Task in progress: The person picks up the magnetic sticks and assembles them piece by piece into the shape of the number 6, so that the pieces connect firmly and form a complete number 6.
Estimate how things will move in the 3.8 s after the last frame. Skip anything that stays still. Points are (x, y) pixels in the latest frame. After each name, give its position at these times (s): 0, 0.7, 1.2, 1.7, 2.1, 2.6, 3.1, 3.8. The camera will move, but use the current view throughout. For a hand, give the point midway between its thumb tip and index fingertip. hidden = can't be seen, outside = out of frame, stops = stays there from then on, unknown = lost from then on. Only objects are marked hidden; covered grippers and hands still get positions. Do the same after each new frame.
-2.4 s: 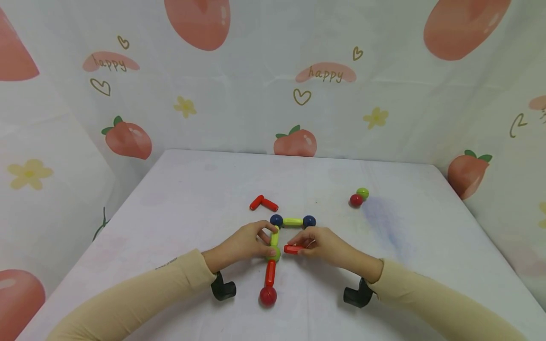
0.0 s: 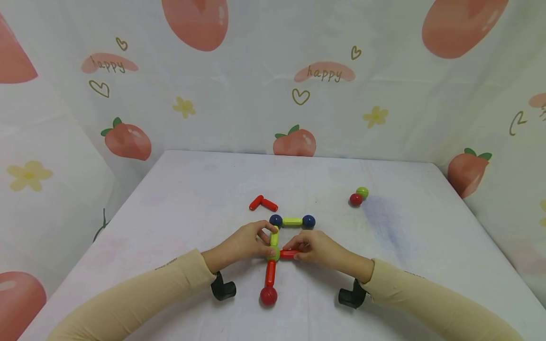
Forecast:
red magnetic stick: (270, 205) (270, 205) (270, 205) (270, 205) (269, 204) (272, 205) (282, 201) (286, 209)
right hand: (287, 256) (280, 213) (270, 194) (265, 199) (264, 204) (267, 205) (276, 201) (283, 211)

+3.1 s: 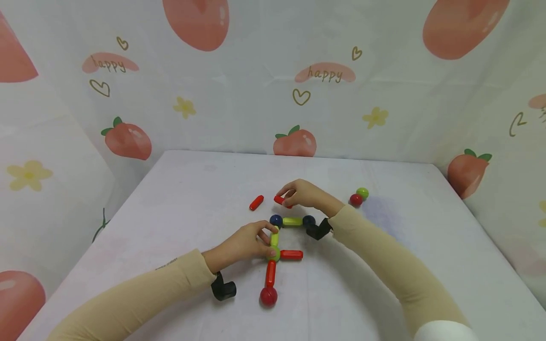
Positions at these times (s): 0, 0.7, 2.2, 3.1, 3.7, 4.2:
red magnetic stick: (282, 201) (287, 209) (294, 283) (290, 299) stops
right hand: (277, 202) (283, 211) (288, 288) (285, 304) stops

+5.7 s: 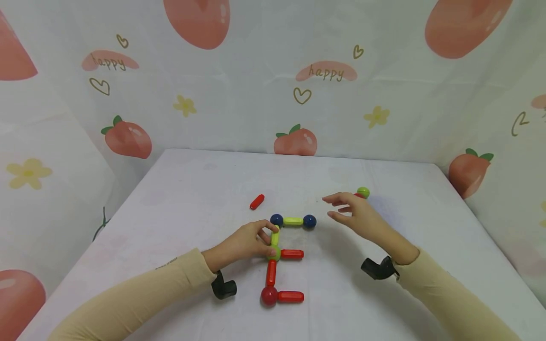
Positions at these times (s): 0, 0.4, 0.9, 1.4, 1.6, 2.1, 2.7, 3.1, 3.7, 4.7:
red magnetic ball: (357, 197) (357, 197) (357, 197) (356, 199) (355, 200) (353, 203) (354, 204) (355, 202) (348, 206) (328, 230)
right hand: (325, 209) (345, 194) (353, 192) (351, 196) (350, 198) (347, 204) (348, 203) (349, 202) (341, 206) (321, 232)

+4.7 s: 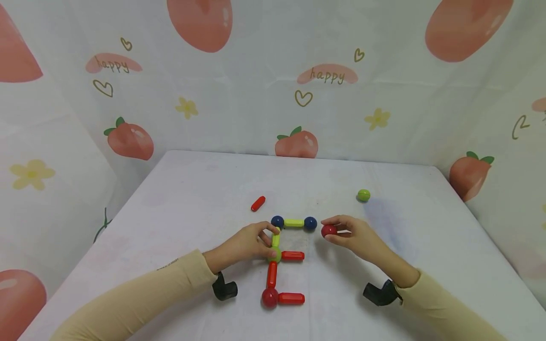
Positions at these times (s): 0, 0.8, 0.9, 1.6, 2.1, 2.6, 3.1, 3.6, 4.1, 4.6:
red magnetic ball: (329, 232) (313, 251) (313, 252) (312, 255) stops
right hand: (322, 233) (308, 254) (308, 255) (306, 258) (306, 259) (306, 259) (306, 244) (296, 206) (272, 184) (258, 191)

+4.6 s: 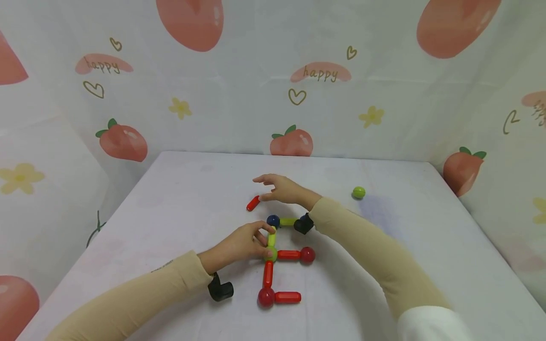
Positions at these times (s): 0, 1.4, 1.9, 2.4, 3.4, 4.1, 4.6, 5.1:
red magnetic stick: (253, 203) (266, 207) (272, 196) (282, 200) (306, 243) (313, 273) stops
right hand: (253, 190) (263, 210) (269, 199) (280, 204) (302, 247) (310, 276) stops

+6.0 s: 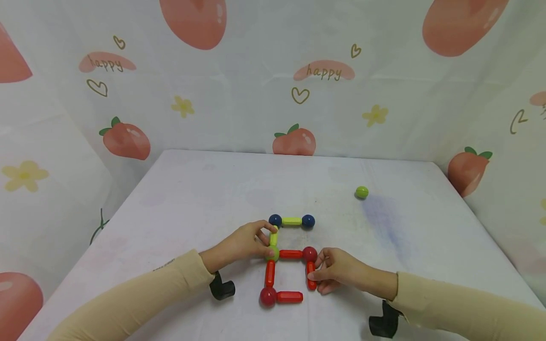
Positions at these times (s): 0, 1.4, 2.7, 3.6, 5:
left hand: (273, 247) (273, 247) (273, 247) (270, 240) (286, 302)
right hand: (309, 276) (351, 183) (357, 191) stops

